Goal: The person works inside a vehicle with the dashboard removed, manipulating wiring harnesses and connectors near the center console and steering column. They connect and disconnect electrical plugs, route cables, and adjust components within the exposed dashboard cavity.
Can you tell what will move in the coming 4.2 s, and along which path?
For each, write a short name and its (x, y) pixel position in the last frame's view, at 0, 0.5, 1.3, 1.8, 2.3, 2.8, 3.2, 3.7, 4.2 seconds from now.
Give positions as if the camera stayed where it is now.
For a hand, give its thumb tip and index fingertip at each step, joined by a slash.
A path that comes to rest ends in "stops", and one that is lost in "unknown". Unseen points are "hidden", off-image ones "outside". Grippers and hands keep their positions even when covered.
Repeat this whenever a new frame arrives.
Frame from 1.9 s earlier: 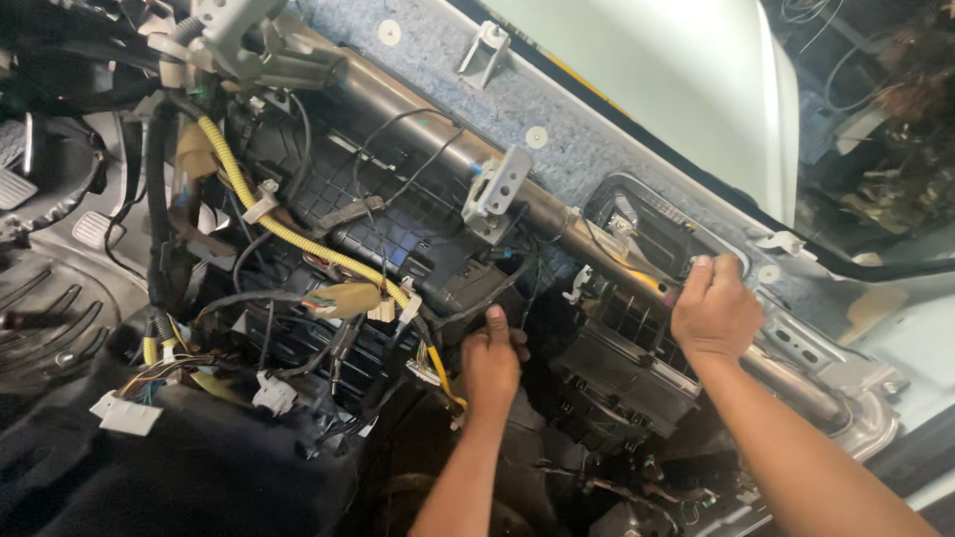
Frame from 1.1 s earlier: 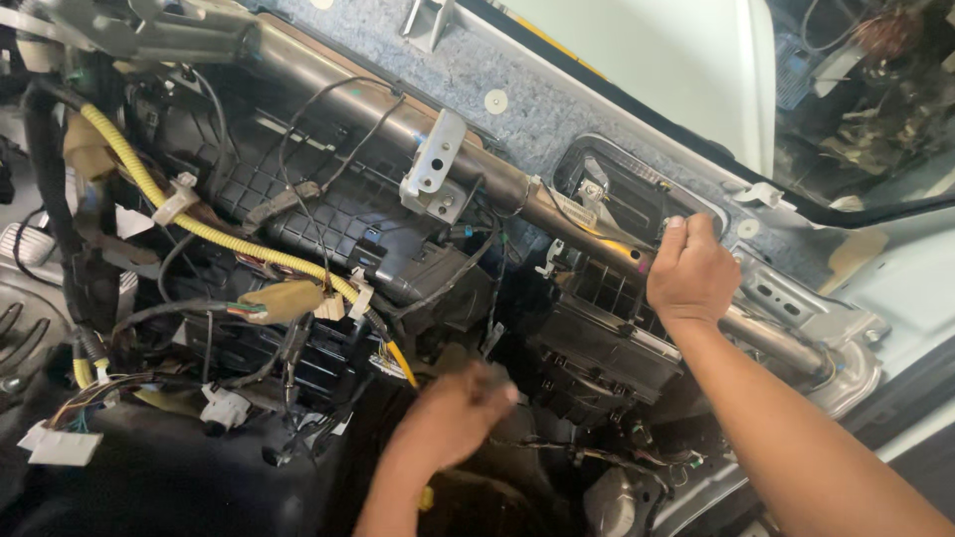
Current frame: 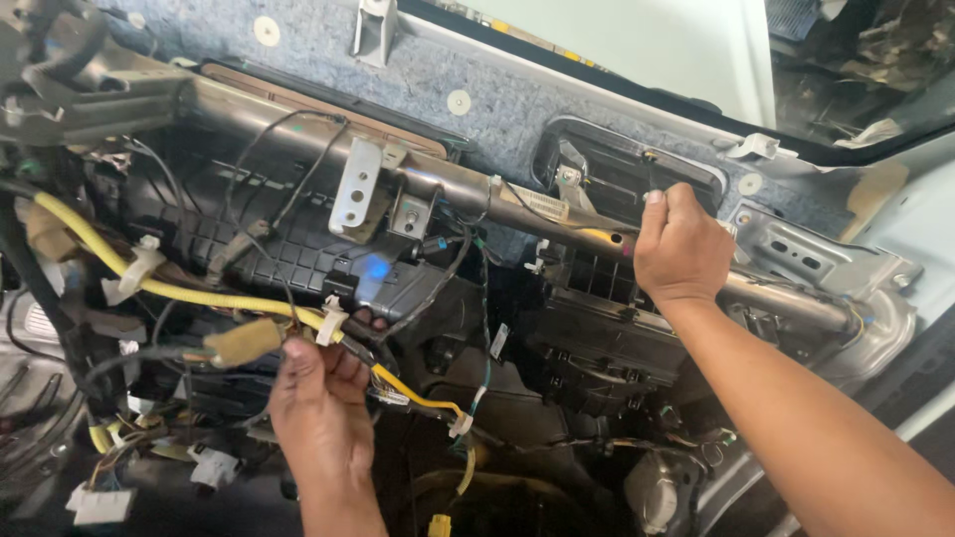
yellow-sleeved wiring harness: (295, 315) (297, 307) (265, 325) (226, 342) (228, 329) (244, 316) (240, 303) (233, 313) (234, 309)
left hand: (297, 344)/(325, 330) (318, 322)/(327, 328) (282, 347)/(321, 347) (280, 348)/(319, 346) (292, 359)/(308, 339) (300, 335)/(308, 331) (287, 318)/(289, 340) (262, 366)/(265, 362) (28, 297)/(9, 284)
right hand: (655, 193)/(663, 212) (655, 192)/(665, 210) (658, 293)/(633, 297) (292, 401)/(312, 328) (281, 351)/(307, 315) (300, 335)/(302, 300) (301, 342)/(295, 293) (301, 365)/(289, 288) (512, 169)/(528, 166)

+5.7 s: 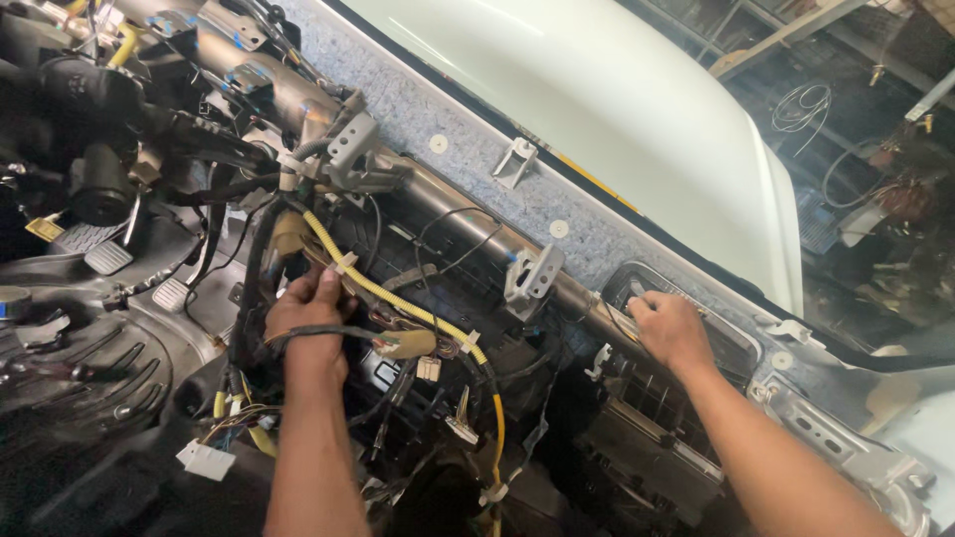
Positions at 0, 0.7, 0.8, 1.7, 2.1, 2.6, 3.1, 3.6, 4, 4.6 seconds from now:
thin black cable with white and blue plug: hidden hidden hidden hidden (324, 511) outside outside outside outside outside
left hand: (327, 270)/(333, 267) (334, 258)/(317, 268) (334, 261)/(316, 267) (483, 422)/(464, 429) (414, 417)/(369, 433) (380, 417)/(327, 391) (309, 420)/(294, 408) (361, 432)/(335, 432) (439, 478)/(428, 440) (229, 391)/(206, 383)
right hand: (632, 300)/(635, 305) (632, 302)/(635, 306) (632, 302)/(635, 307) (637, 301)/(641, 307) (638, 300)/(642, 304) (639, 298)/(643, 302) (655, 300)/(653, 294) (686, 298)/(682, 282) (558, 391)/(560, 333) (284, 361)/(263, 315)

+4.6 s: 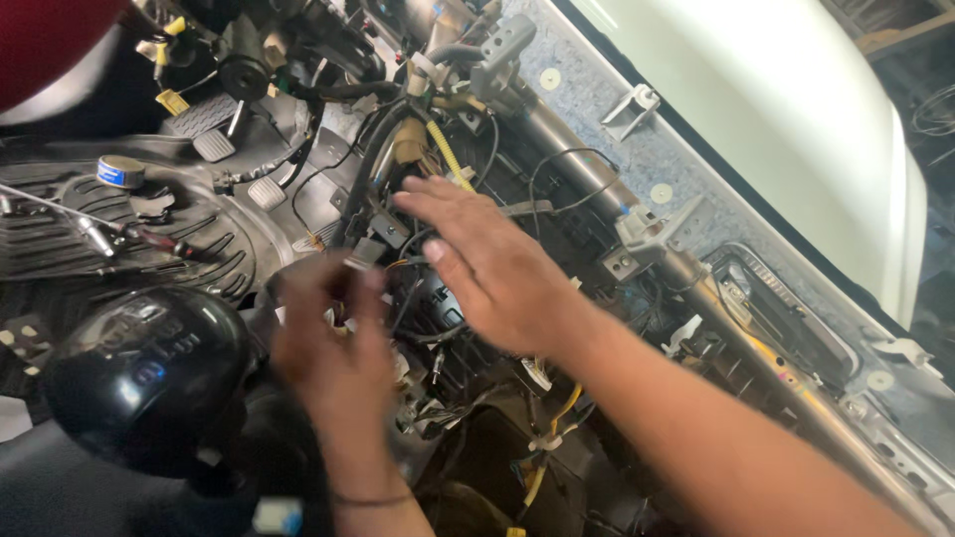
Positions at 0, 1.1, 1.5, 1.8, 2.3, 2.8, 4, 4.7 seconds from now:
thin black cable with white and blue plug: (366, 501) (403, 485) (405, 481) (399, 484) (407, 479) (405, 477) (401, 478) (389, 482)
left hand: (376, 275)/(356, 264) (391, 237)/(383, 229) (393, 236)/(377, 224) (392, 241)/(380, 219) (393, 232)/(383, 219) (390, 232)/(383, 225) (392, 233)/(383, 216) (397, 233)/(379, 216)
right hand: (435, 254)/(416, 209) (608, 290)/(600, 282) (744, 254)/(755, 224) (737, 260)/(733, 287) stops

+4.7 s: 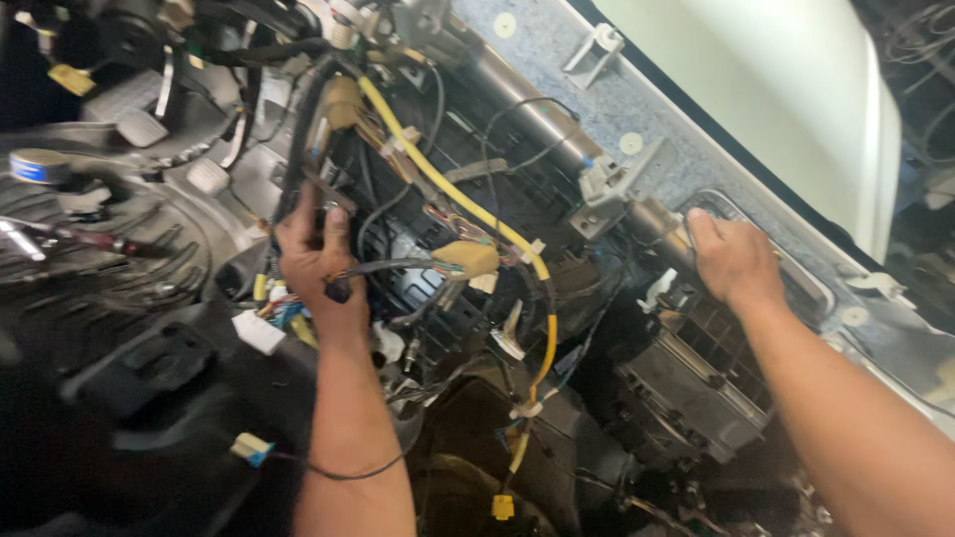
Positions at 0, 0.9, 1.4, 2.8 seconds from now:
left hand: (336, 212)/(314, 195) (331, 215)/(318, 204) (339, 215)/(321, 209) (329, 260)/(310, 251)

